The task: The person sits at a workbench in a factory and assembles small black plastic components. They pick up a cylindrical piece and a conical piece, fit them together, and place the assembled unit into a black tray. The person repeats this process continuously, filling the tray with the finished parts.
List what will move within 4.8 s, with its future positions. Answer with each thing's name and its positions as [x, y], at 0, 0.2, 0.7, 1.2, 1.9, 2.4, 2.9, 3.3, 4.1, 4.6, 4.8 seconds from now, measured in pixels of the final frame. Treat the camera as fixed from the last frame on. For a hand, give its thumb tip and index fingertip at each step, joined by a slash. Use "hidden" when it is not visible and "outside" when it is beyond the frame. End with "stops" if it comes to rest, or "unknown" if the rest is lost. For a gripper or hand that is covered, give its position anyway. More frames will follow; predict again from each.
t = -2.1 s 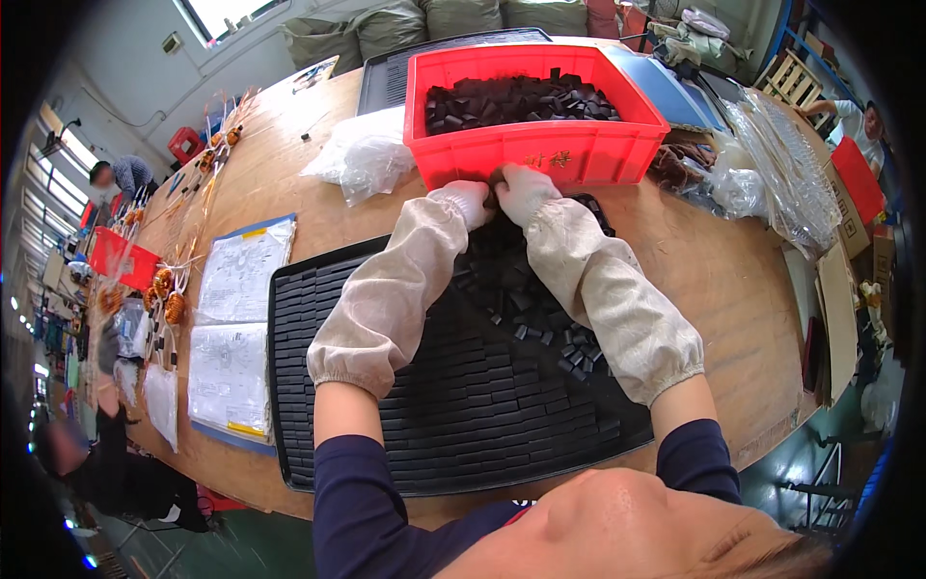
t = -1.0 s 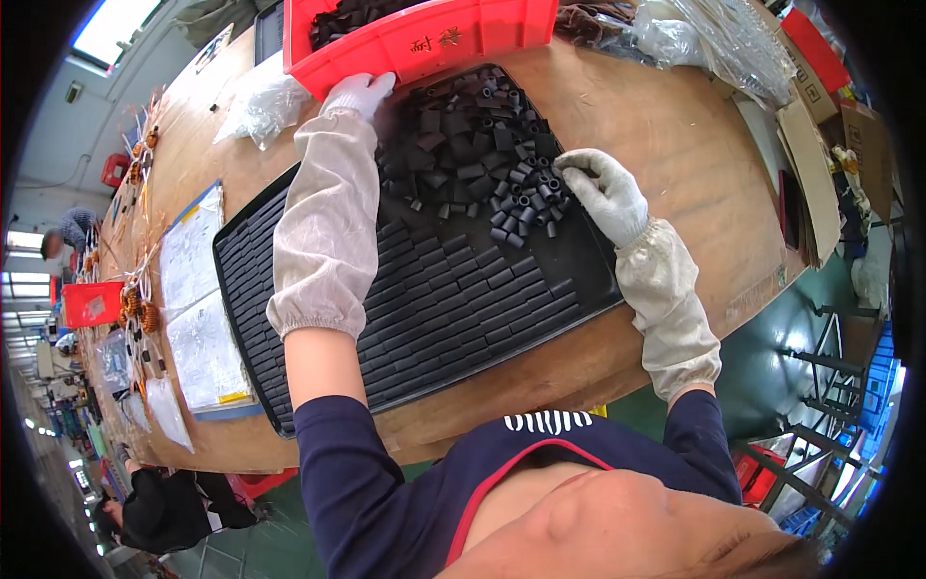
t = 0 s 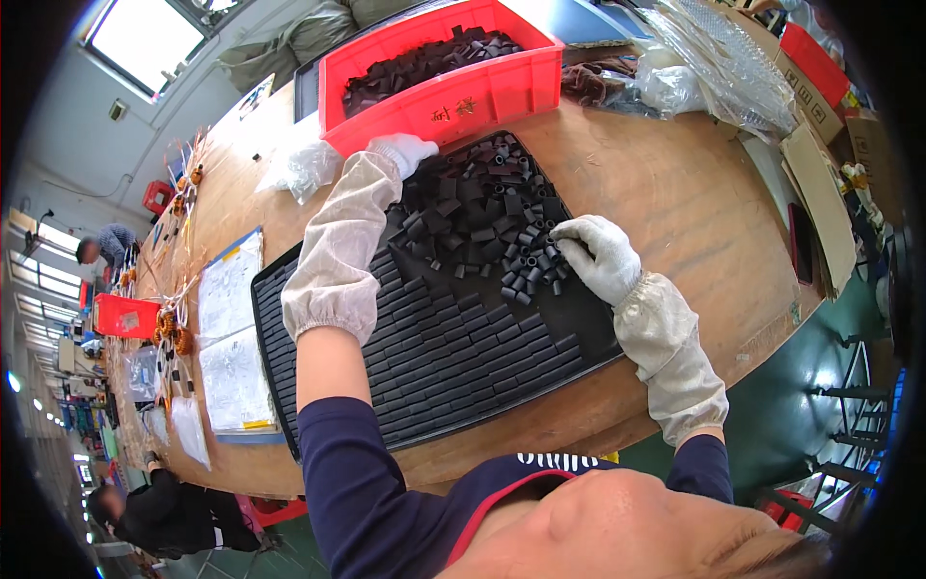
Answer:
black cylindrical tube: hidden hidden hidden [526, 270] [534, 281] [540, 290] [530, 296] hidden hidden hidden hidden
flattened black sleeve: hidden hidden hidden [498, 286] [522, 312] [525, 303] [518, 304] hidden hidden hidden hidden
left hand: [425, 157]/[427, 154] [408, 163]/[414, 161] [489, 197]/[487, 164] [496, 295]/[501, 262] [521, 317]/[525, 301] [527, 324]/[522, 297] [520, 319]/[518, 292] [518, 318]/[517, 295] [360, 245]/[366, 231] [382, 240]/[378, 227] [374, 230]/[366, 224]
right hand: [562, 244]/[559, 235] [561, 244]/[558, 235] [561, 240]/[559, 231] [540, 274]/[529, 257] [542, 309]/[527, 306] [539, 301]/[534, 279] [534, 303]/[530, 287] [538, 308]/[526, 293] [546, 264]/[545, 255] stops

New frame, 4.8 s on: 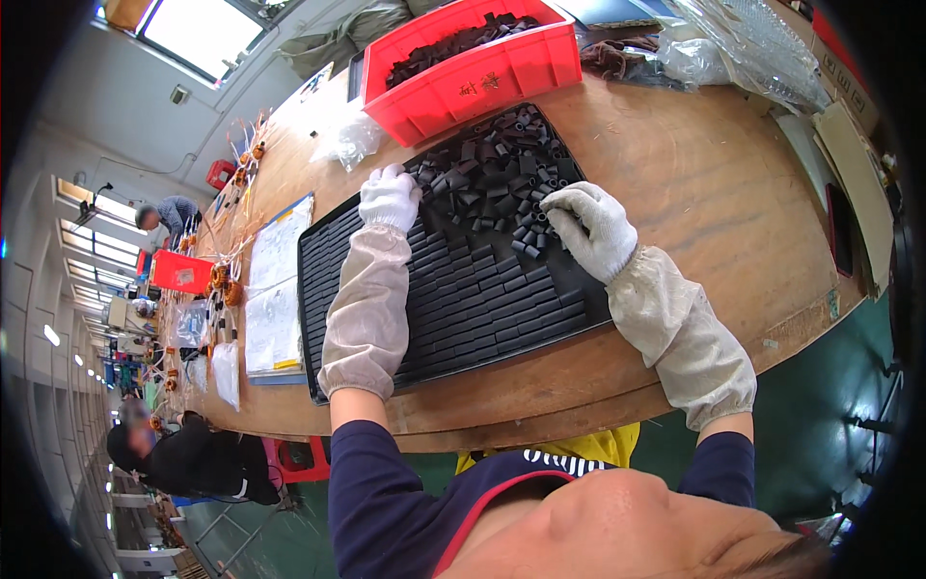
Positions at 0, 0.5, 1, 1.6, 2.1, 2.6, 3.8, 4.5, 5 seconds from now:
flattened black sleeve: [418, 184] [522, 240] [532, 249] [507, 227] [524, 244] [523, 243] hidden hidden hidden
black cylindrical tube: hidden hidden hidden [549, 229] [533, 243] [532, 243] hidden hidden hidden
left hand: [414, 192]/[407, 186] [513, 250]/[509, 244] [520, 258]/[528, 248] [504, 237]/[507, 227] [525, 255]/[518, 241] [524, 258]/[519, 241] [387, 186]/[384, 180] [380, 181]/[386, 171] [383, 180]/[390, 176]
right hand: [554, 214]/[550, 204] [537, 249]/[530, 227] [546, 244]/[532, 231] [558, 252]/[553, 230] [542, 250]/[545, 229] [546, 251]/[539, 236] [547, 238]/[541, 230] stops

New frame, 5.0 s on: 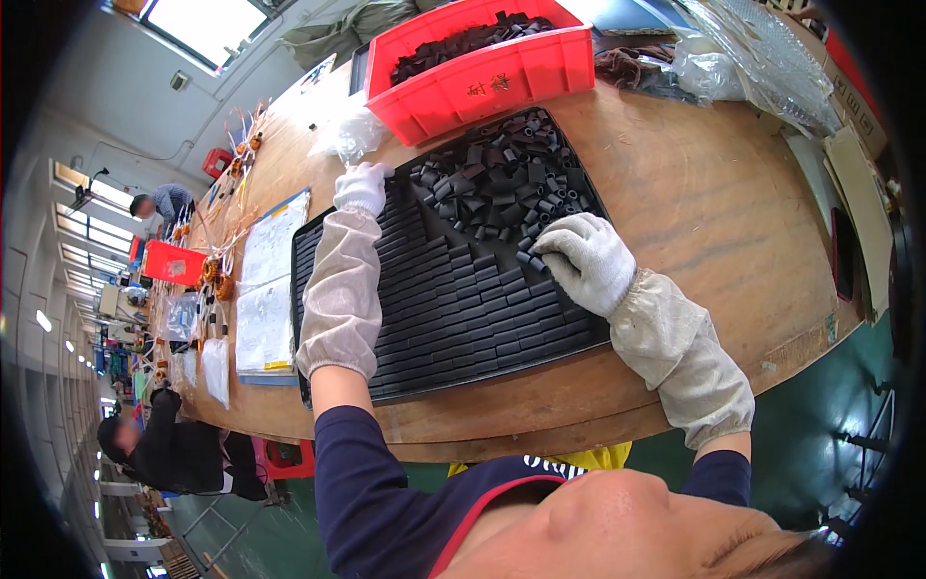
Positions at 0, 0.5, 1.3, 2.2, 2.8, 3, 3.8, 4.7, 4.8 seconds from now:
left hand: [380, 180]/[387, 175] [374, 189]/[395, 180] [516, 255]/[518, 244] [513, 213]/[508, 200] [538, 275]/[529, 255] [533, 274]/[536, 253] [527, 269]/[531, 249] [425, 197]/[422, 179] [435, 195]/[431, 176]

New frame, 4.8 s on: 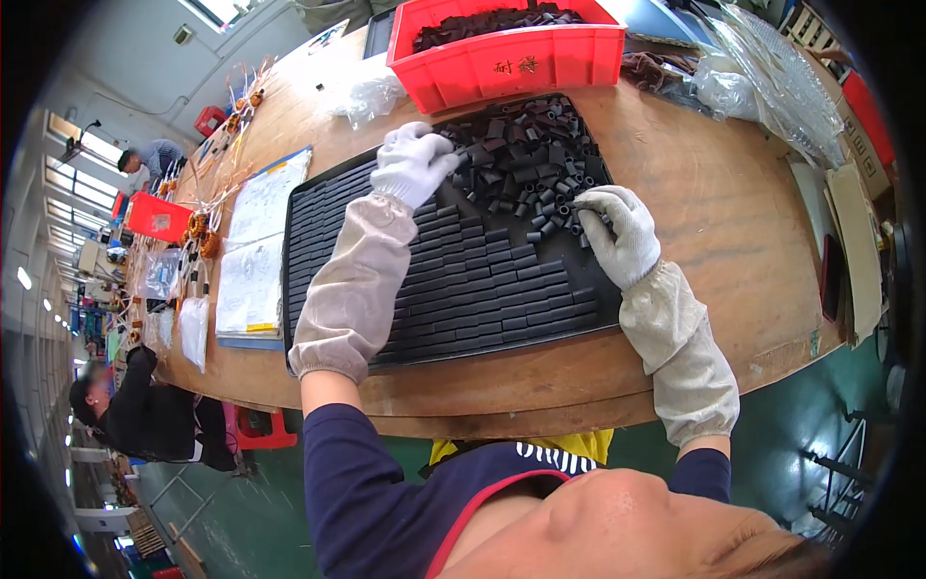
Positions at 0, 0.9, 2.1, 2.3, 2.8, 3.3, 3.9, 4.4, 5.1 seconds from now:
black cylindrical tube: hidden [586, 240] [594, 247] [589, 259] [586, 263] [578, 267] hidden hidden hidden
left hand: [448, 166]/[446, 146] [505, 182]/[511, 172] [561, 275]/[570, 254] [557, 271]/[565, 253] [566, 277]/[572, 260] [562, 270]/[569, 259] [437, 202]/[433, 187] [435, 203]/[429, 193] [464, 199]/[450, 188]
right hand: [586, 216]/[584, 205] [591, 253]/[589, 237] [591, 264]/[602, 240] [590, 267]/[594, 256] [587, 267]/[596, 254] [577, 274]/[583, 257] [589, 259]/[589, 226] [588, 258]/[586, 226] [625, 220]/[629, 196]

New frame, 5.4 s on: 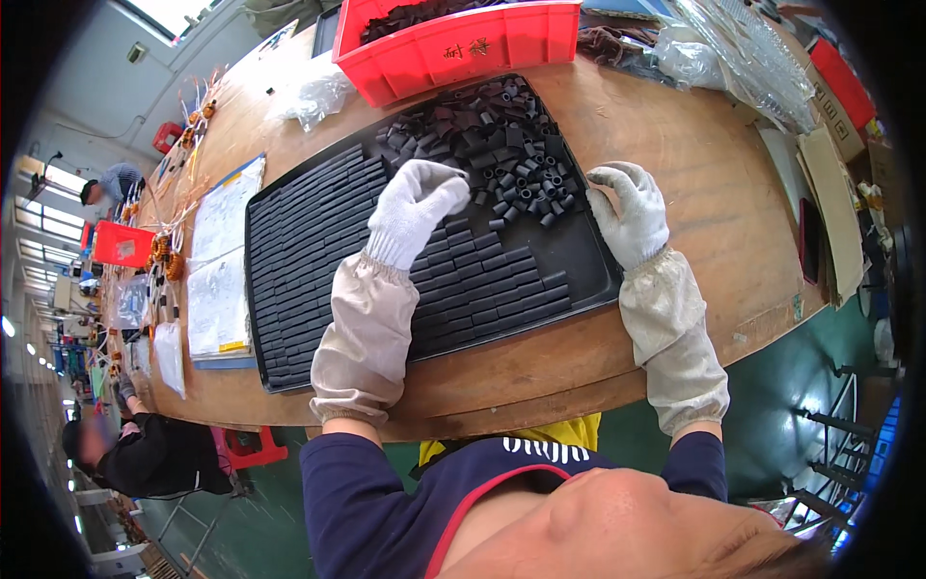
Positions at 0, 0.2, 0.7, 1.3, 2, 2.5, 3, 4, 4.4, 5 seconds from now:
flattened black sleeve: [466, 181] [482, 191] [505, 202] [510, 219] [512, 209] [515, 223] [522, 239] hidden hidden hidden
black cylindrical tube: hidden hidden [566, 154] [523, 222] [529, 206] [526, 226] [532, 235] hidden hidden hidden
left hand: [457, 181]/[453, 177] [473, 193]/[475, 180] [492, 207]/[502, 193] [506, 225]/[509, 225] [502, 218]/[513, 196] [503, 231]/[507, 212] [511, 244]/[518, 193] [544, 325]/[548, 322] [546, 324]/[547, 321] [443, 194]/[443, 180]
right hand: [594, 192]/[595, 175] [574, 179]/[574, 159] [568, 158]/[569, 142] [524, 240]/[521, 199] [533, 221]/[532, 196] [531, 237]/[521, 212] [528, 247]/[515, 221] [539, 218]/[531, 192] [528, 248]/[514, 234] [539, 211]/[530, 199]

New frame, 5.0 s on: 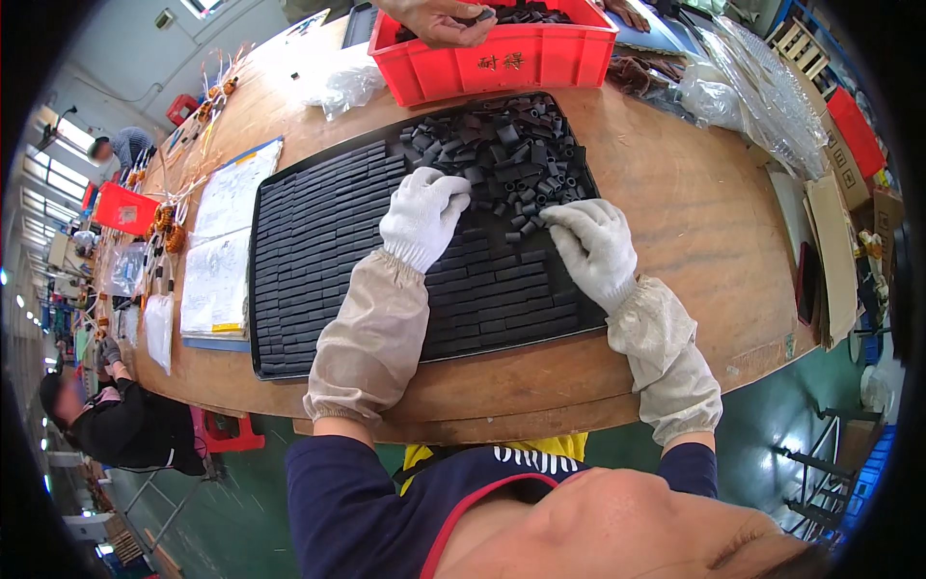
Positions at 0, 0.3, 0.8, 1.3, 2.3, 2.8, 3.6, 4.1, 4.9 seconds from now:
flattened black sleeve: hidden hidden [509, 219] [513, 224] [530, 238] [537, 246] [553, 310] [555, 310] [548, 313]
black cylindrical tube: hidden hidden hidden [589, 194] [543, 244] [546, 248] [564, 310] stops
black cylindrical tube: hidden hidden hidden hidden hidden hidden [572, 206] [575, 202] [611, 220]
left hand: [462, 201]/[465, 186] [464, 201]/[461, 186] [498, 216]/[501, 212] [501, 220]/[505, 213] [521, 247]/[525, 226] [532, 247]/[533, 238] [540, 319]/[543, 304] [543, 320]/[544, 304] [532, 319]/[536, 303]
right hand: [556, 228]/[550, 215] [588, 202]/[583, 189] [598, 202]/[598, 172] [592, 207]/[591, 180] [544, 258]/[545, 232] [558, 252]/[546, 235] [580, 220]/[580, 196] [573, 211]/[579, 183] [632, 228]/[607, 198]

